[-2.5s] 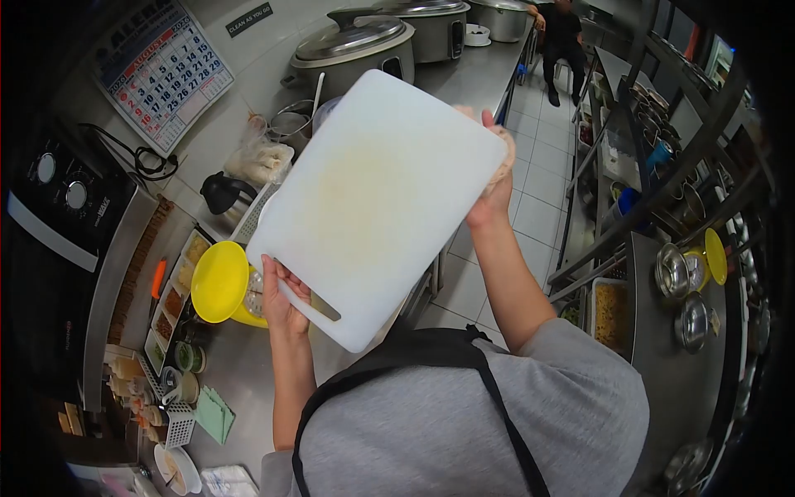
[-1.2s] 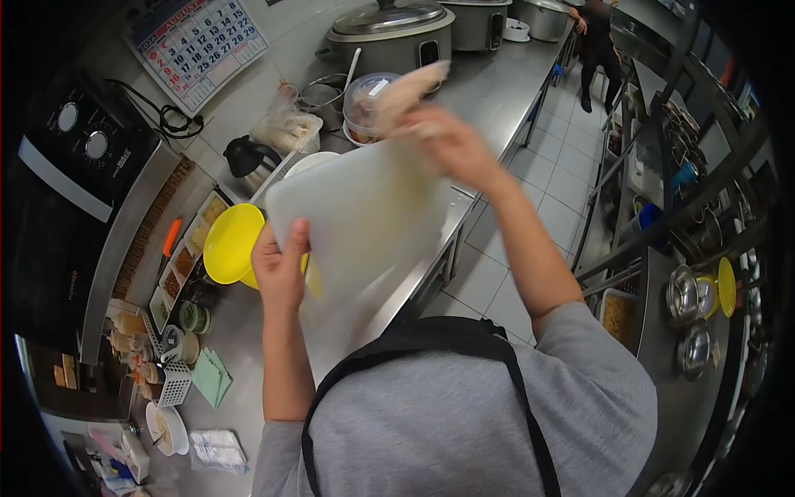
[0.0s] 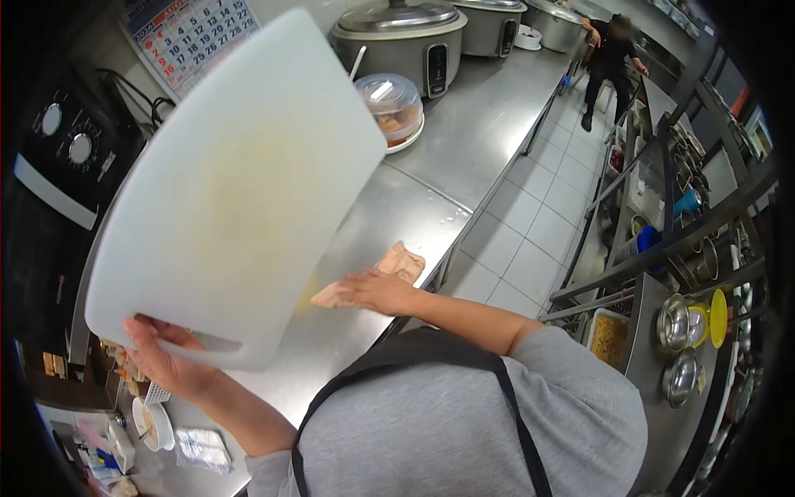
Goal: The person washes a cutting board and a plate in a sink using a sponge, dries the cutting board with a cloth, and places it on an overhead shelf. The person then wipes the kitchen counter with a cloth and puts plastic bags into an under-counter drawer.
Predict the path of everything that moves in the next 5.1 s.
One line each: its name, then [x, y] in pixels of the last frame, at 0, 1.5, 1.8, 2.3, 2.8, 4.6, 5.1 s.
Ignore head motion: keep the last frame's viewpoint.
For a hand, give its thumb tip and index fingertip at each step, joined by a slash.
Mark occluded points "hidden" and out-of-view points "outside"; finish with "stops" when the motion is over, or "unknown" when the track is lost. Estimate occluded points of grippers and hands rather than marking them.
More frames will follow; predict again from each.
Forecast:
white cutting board: [242, 205] [273, 314] [217, 393] [187, 403] [276, 370] hidden hidden
peach cloth: [383, 273] [408, 217] [345, 323] [284, 369] stops
left hand: [129, 327]/[138, 316] [192, 401]/[185, 384] [167, 477]/[165, 465] [157, 486]/[162, 477] [181, 416]/[185, 392] unknown
right hand: [357, 300]/[343, 280] [385, 233]/[388, 201] [308, 360]/[296, 336] [276, 380]/[264, 358] [386, 341]/[382, 305] unknown

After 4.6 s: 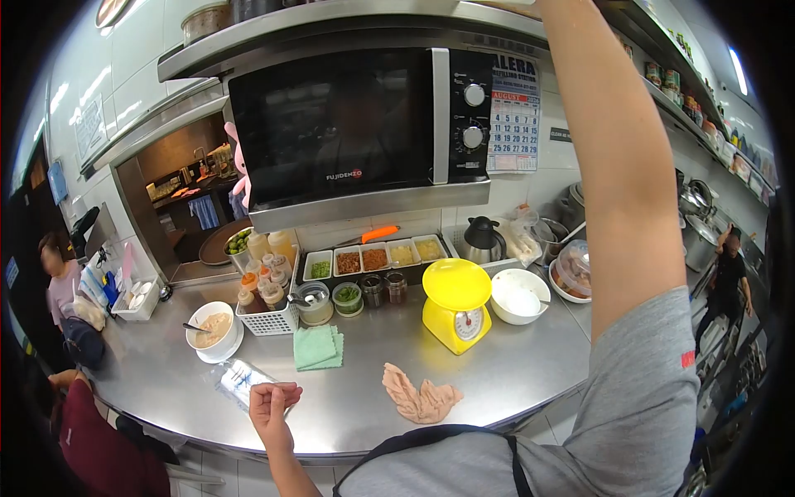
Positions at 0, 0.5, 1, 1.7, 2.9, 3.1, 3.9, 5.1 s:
peach cloth: [420, 398] [420, 398] [420, 398] [420, 398] [533, 366] [562, 352] [576, 344] [541, 356]
yellow kitchen scale: [457, 306] [457, 306] [457, 306] [457, 306] [457, 306] [457, 306] [457, 303] [424, 324]

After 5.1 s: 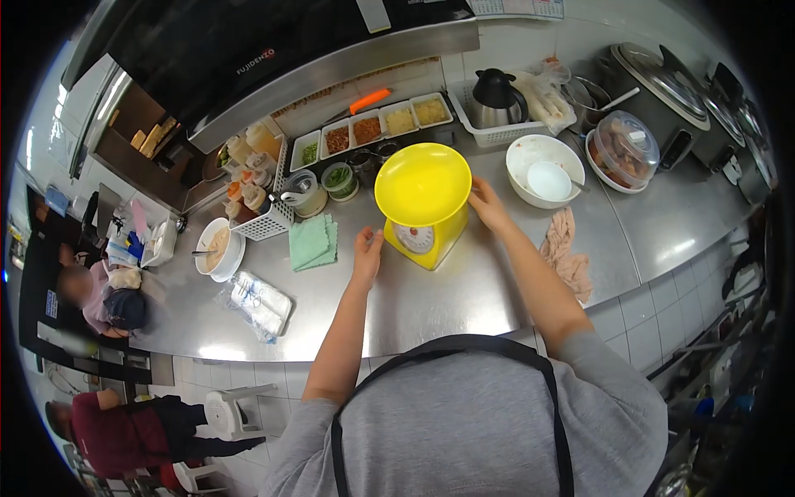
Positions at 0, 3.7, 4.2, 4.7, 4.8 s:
white bowl with small bowl and spoon inside: [545, 171] [545, 171] [543, 171] [525, 176] [512, 186]
left hand: [383, 229]/[375, 223] [417, 436]/[410, 430] [410, 428]/[405, 425] [461, 338]/[446, 320] [472, 297]/[452, 284]

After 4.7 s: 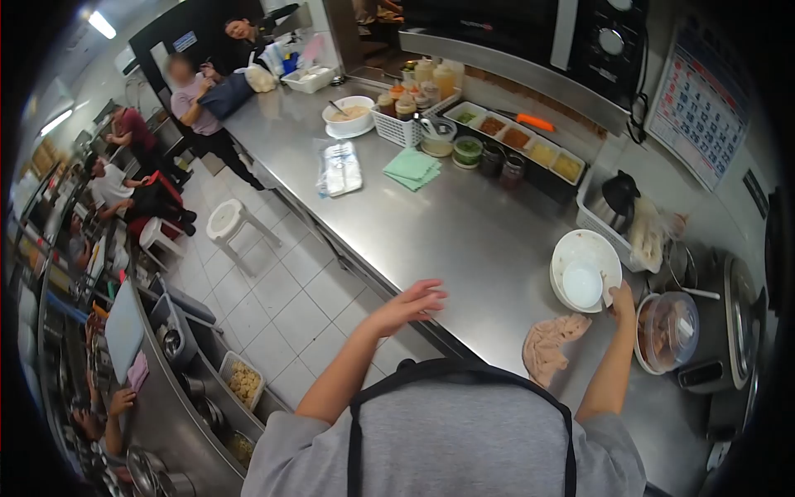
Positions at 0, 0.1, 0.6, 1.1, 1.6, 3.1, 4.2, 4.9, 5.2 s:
peach cloth: [550, 347] [550, 347] [550, 347] [540, 307] [439, 242] [592, 346] [653, 457] [684, 408] [697, 395]
white bowl with small bowl and spoon inside: [585, 271] [570, 266] [496, 263] [435, 268] [294, 288] [344, 224] [516, 223] [563, 277] [591, 321]
left hand: [435, 292]/[439, 280] [469, 278]/[467, 266] [464, 257]/[459, 252] [396, 271]/[414, 266] [268, 298]/[286, 286] [325, 219]/[344, 219] [542, 238]/[538, 239] [605, 313]/[589, 300] [639, 362]/[621, 346]
right hand: [611, 287]/[611, 277] [597, 280]/[597, 269] [538, 278]/[540, 269] [526, 295]/[542, 273] [425, 245]/[435, 220] [586, 331]/[591, 331] [669, 443]/[674, 450] [692, 394]/[699, 390] [705, 380]/[710, 377]

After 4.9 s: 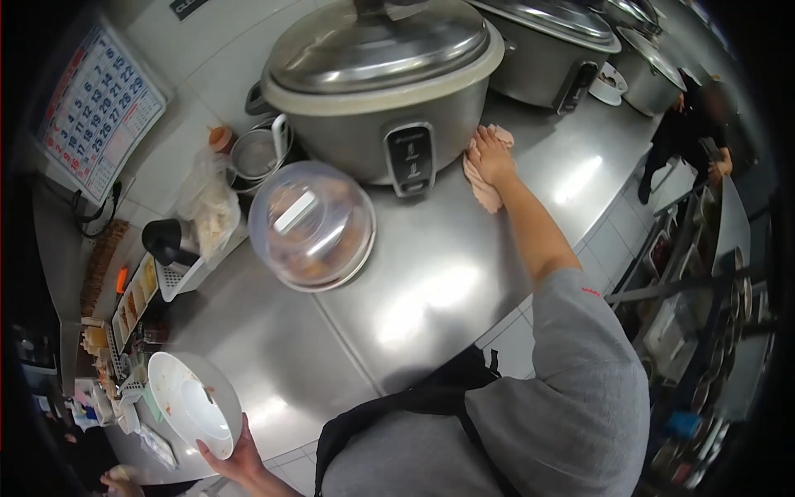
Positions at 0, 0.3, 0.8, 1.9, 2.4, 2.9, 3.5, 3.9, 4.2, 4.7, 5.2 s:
peach cloth: [484, 168] [485, 126] [607, 159] [242, 393] [212, 364] [196, 367] stops
white bowl with small bowl and spoon inside: [195, 404] [226, 408] [234, 403] outside outside outside outside outside [158, 470] [142, 450] [140, 448]
pack of plastic bags: [158, 445] [158, 445] [158, 445] [158, 445] [158, 445] [158, 445] [172, 445] [184, 444] [171, 440] [162, 470] [153, 496]
left hand: [198, 436]/[202, 412] [232, 444]/[235, 417] [243, 450]/[240, 419] outside outside outside outside outside [161, 488]/[162, 477] [142, 469]/[148, 461] outside
right hand: [469, 148]/[474, 128] [472, 106]/[475, 92] [601, 138]/[611, 134] [237, 408]/[218, 398] [196, 372]/[187, 352] [162, 435]/[148, 420] [177, 450]/[164, 429] [190, 451]/[175, 429] [176, 445]/[165, 428] [163, 472]/[157, 461] outside/[152, 493]

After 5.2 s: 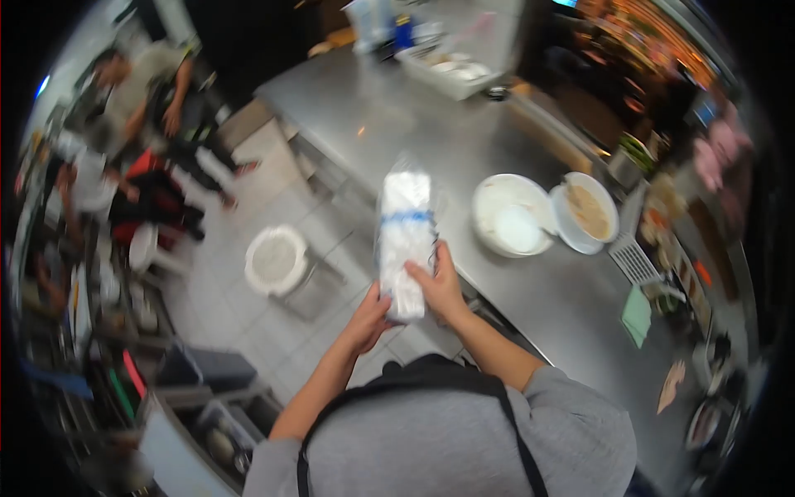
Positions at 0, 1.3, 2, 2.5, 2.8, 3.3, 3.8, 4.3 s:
pack of plastic bags: [405, 242] [235, 229] [279, 167] [308, 170] [296, 159] hidden hidden hidden
clear plastic drawer: hidden [331, 163] [317, 178] [311, 178] [305, 169] [342, 206] [361, 225] hidden
left hand: [384, 284]/[393, 273] [231, 238]/[231, 237] [265, 172]/[269, 171] [305, 168]/[308, 166] [298, 165]/[290, 150] [317, 162]/[327, 168] [314, 239]/[312, 247] [344, 185]/[344, 186]
right hand: [408, 264]/[420, 243] [334, 173]/[338, 173] [309, 188]/[307, 186] [306, 234]/[307, 239] [309, 212]/[311, 213] [329, 220]/[329, 219] [435, 336]/[438, 341] [408, 251]/[406, 254]

